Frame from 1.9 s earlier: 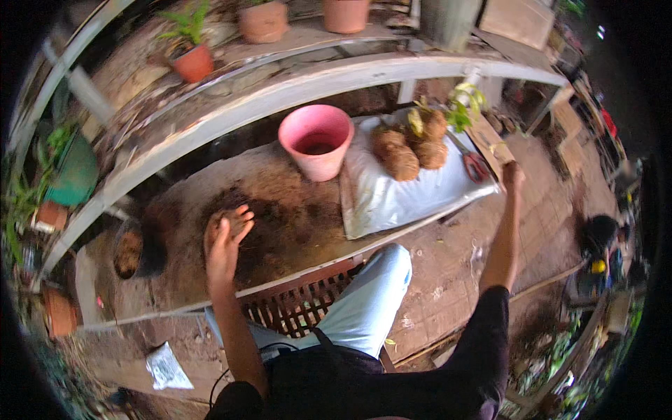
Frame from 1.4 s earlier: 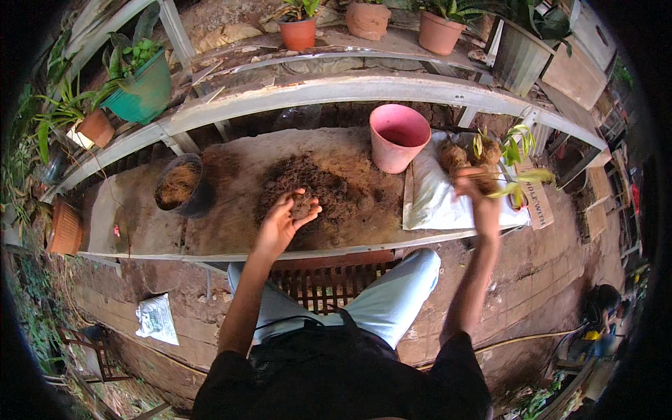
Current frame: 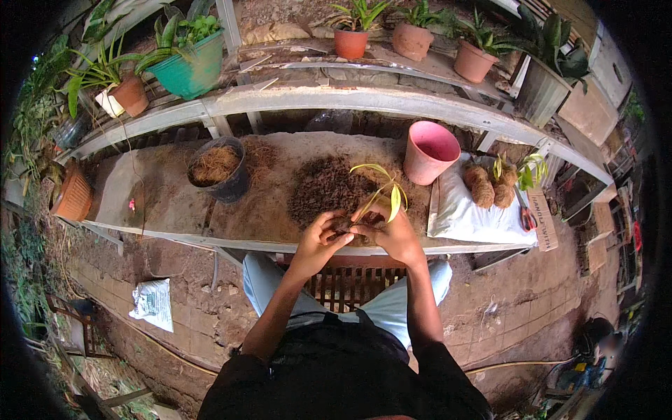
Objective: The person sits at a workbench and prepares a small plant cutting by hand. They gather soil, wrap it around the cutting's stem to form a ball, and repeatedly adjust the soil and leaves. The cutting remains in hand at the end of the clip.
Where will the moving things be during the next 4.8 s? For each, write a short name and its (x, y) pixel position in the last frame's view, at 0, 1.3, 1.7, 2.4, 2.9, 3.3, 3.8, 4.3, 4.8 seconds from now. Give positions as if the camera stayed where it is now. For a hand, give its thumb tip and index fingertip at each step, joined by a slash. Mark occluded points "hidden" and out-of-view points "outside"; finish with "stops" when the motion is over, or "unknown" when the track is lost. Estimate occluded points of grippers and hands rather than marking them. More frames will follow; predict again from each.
plant cutting with yellow-green leaves: (380, 191) (371, 195) (369, 197) (388, 196) (386, 208) (383, 209) (385, 193) stops
right hand: (355, 228)/(360, 217) (350, 228)/(352, 214) (351, 230)/(347, 215) (357, 217)/(359, 206) (354, 229)/(351, 213) (351, 228)/(348, 214) (358, 215)/(354, 204) (354, 221)/(351, 206) (354, 225)/(349, 211)

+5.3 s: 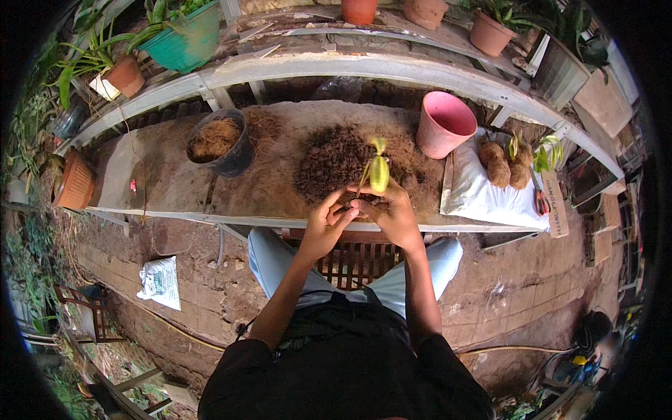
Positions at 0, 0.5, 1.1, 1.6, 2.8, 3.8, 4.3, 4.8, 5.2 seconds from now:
plant cutting with yellow-green leaves: (372, 171) (332, 159) (318, 169) (309, 181) (317, 168) (320, 153) (327, 138) (373, 113) (376, 127)
dark ball of soil: (352, 201) (341, 195) (347, 197) (345, 202) (346, 197) (351, 189) (355, 184) (363, 166) (369, 167)
left hand: (353, 209)/(353, 190) (338, 194)/(339, 184) (339, 197)/(335, 181) (338, 204)/(336, 189) (338, 196)/(338, 187) (336, 179)/(340, 162) (341, 168)/(349, 158) (329, 146)/(367, 143) (348, 133)/(366, 142)
right hand: (357, 204)/(357, 190) (390, 177)/(393, 175) (350, 208)/(352, 185) (353, 216)/(351, 189) (374, 194)/(383, 180) (348, 203)/(361, 183) (349, 195)/(361, 170) (355, 181)/(373, 164) (386, 174)/(382, 171)

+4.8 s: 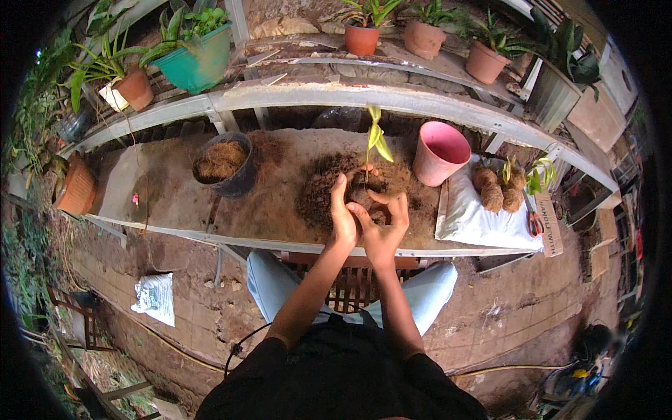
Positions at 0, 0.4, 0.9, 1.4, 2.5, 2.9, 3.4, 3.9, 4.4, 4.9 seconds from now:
plant cutting with yellow-green leaves: (373, 144) (375, 157) (381, 171) (420, 161) (436, 195) (430, 180) (427, 195) (427, 183) (440, 187) (428, 186)
dark ball of soil: (362, 193) (368, 194) (365, 192) (394, 184) (399, 217) (398, 215) (387, 210) (393, 207) (409, 212) (407, 222)
left hand: (331, 174)/(366, 172) (349, 162)/(365, 171) (348, 171)/(372, 172) (363, 187)/(366, 164) (370, 175)/(388, 174) (379, 178)/(384, 173) (372, 177)/(363, 161) (371, 182)/(372, 164) (374, 177)/(381, 173) (385, 183)/(398, 188)
right hand: (355, 207)/(372, 192) (383, 202)/(380, 199) (343, 193)/(382, 164) (377, 173)/(376, 176) (403, 196)/(399, 201) (403, 196)/(398, 194) (383, 200)/(384, 197) (385, 197)/(388, 205) (418, 202)/(417, 195) (401, 211)/(406, 210)

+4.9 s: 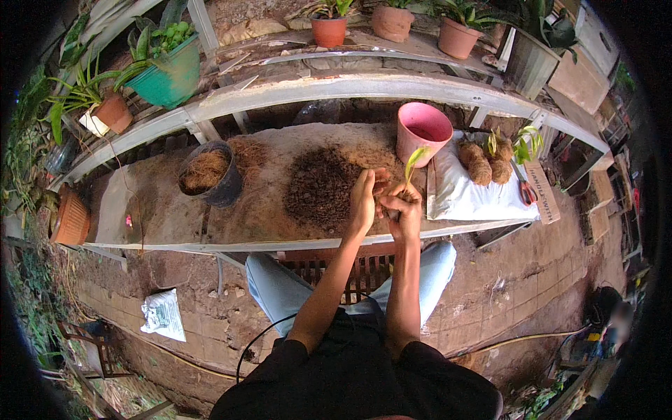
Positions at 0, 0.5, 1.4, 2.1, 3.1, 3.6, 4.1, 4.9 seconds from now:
plant cutting with yellow-green leaves: (412, 168) (431, 181) (409, 183) (408, 163) (409, 162) (421, 157) (421, 166) (431, 155)
dark ball of soil: (396, 207) (394, 202) (362, 197) (392, 200) (403, 205) (403, 189) (398, 206) (398, 192)
left hand: (369, 171)/(383, 173) (368, 170)/(382, 170) (344, 172)/(365, 190) (356, 166)/(369, 161) (364, 168)/(380, 168) stops
right hand: (388, 196)/(392, 195) (402, 185)/(398, 184) (366, 181)/(370, 167) (401, 182)/(398, 184) (412, 185)/(402, 189) (427, 179)/(410, 167) (401, 191)/(396, 180) (409, 180)/(402, 172)

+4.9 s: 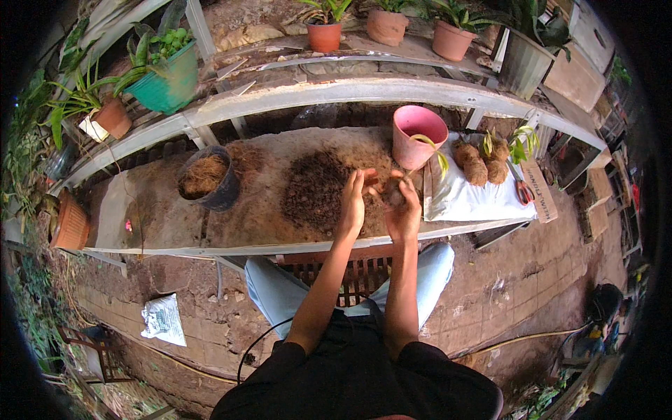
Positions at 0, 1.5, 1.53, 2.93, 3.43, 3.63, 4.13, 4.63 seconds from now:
plant cutting with yellow-green leaves: (425, 155) (356, 146) (364, 146) (428, 150) (411, 161) (408, 157) (374, 153) (345, 151)
dark ball of soil: (394, 193) (343, 191) (346, 191) (404, 192) (403, 208) (402, 203) (387, 195) (371, 195)
left hand: (358, 170)/(374, 171) (335, 167)/(345, 171) (336, 167)/(349, 169) (368, 173)/(374, 166) (375, 175)/(385, 172) (379, 176)/(388, 173) (401, 191)/(398, 177) (371, 177)/(378, 182)
right hand: (404, 181)/(397, 173) (376, 182)/(372, 177) (372, 182)/(370, 175) (418, 180)/(408, 177) (404, 192)/(406, 192) (410, 185)/(406, 185) (399, 184)/(399, 180) (402, 180)/(398, 187)

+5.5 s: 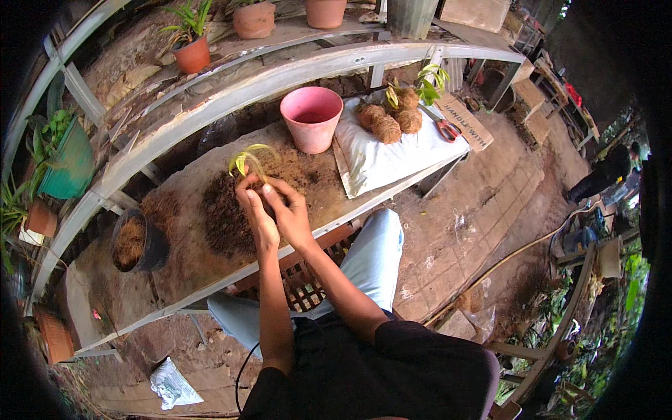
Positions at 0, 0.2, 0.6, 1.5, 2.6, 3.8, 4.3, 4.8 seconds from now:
plant cutting with yellow-green leaves: (253, 164) (270, 163) (310, 148) (307, 156) (327, 157) (330, 142) (315, 155) (265, 153)
dark ball of soil: (265, 199) (280, 208) (314, 197) (300, 192) (303, 204) (309, 190) (310, 205) (293, 192)
left hand: (251, 191)/(249, 170) (254, 190)/(256, 168) (266, 184)/(268, 166) (261, 183)/(267, 169) (256, 182)/(264, 170) (259, 181)/(268, 170) (265, 180)/(281, 173) (278, 182)/(284, 168)
right hand: (267, 188)/(262, 189) (275, 188)/(275, 202) (309, 180)/(306, 185) (297, 180)/(292, 180) (299, 182)/(300, 191) (313, 175)/(306, 175) (301, 189)/(304, 188) (303, 173)/(293, 169)

